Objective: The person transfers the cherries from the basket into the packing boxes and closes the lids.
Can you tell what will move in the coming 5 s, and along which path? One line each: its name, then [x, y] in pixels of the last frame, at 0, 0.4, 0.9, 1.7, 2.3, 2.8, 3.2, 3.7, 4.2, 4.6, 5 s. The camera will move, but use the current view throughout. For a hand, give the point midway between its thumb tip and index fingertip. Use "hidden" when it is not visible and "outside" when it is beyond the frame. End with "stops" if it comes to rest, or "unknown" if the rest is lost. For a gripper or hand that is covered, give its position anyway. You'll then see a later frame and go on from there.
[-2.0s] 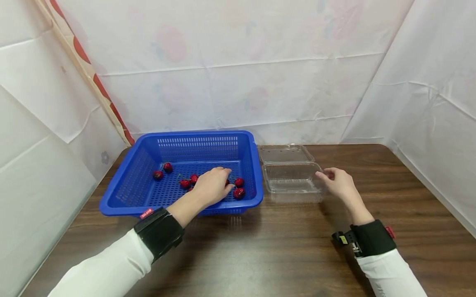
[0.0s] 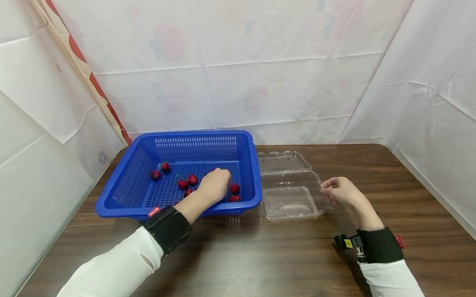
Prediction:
pair of red cherries: [234, 193] [229, 196] [231, 188] [251, 180] [276, 185] [296, 196] [304, 202] [303, 205] hidden hidden hidden
left hand: [220, 187] [220, 186] [221, 180] [239, 178] [265, 183] [288, 193] [297, 198] [296, 201] [294, 207] stops

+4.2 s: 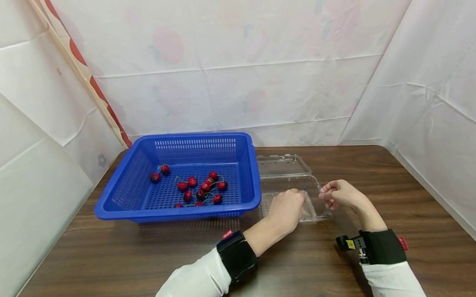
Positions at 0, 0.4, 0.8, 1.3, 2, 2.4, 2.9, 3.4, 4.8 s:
left hand: [293, 209] [293, 208] [296, 207] [291, 200] [264, 182] [245, 177] [228, 188] [219, 198] [214, 197]

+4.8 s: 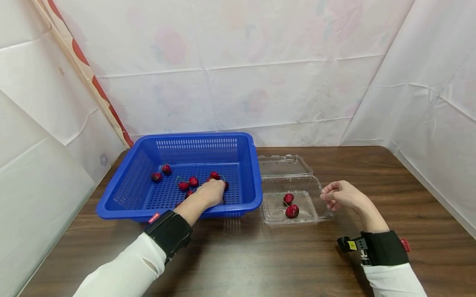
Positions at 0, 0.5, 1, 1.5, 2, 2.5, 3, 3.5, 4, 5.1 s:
pair of red cherries: hidden [222, 197] [222, 188] [223, 189] [231, 184] [238, 176] [255, 169] [279, 173] [295, 184] hidden
left hand: [215, 197] [216, 197] [217, 188] [221, 181] [227, 175] [235, 170] [253, 168] [277, 171] [293, 185] [291, 211]

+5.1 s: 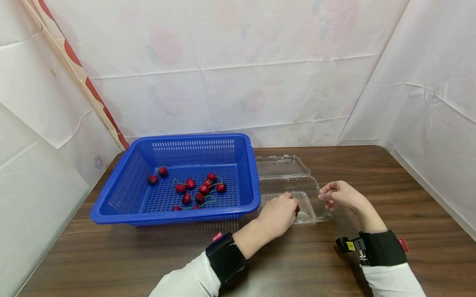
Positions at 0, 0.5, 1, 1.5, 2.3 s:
left hand: [289, 212] [287, 217] [288, 218] [288, 210] [263, 191]

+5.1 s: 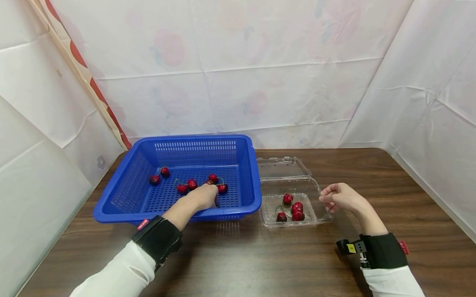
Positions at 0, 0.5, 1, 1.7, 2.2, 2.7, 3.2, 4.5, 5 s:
pair of red cherries: hidden hidden hidden [215, 198] [233, 195] [258, 197] [277, 203] hidden hidden
left hand: [210, 209] [207, 205] [204, 195] [215, 184] [233, 180] [258, 182] [278, 189] [282, 212] [282, 211]

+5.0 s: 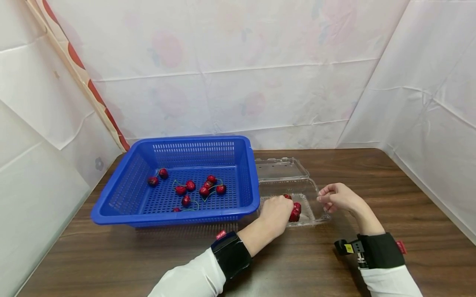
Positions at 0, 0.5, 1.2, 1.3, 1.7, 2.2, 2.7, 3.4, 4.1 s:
left hand: [281, 212] [281, 214] [281, 209] [281, 207] [273, 195] [253, 185] [229, 183] [198, 189] [190, 197]

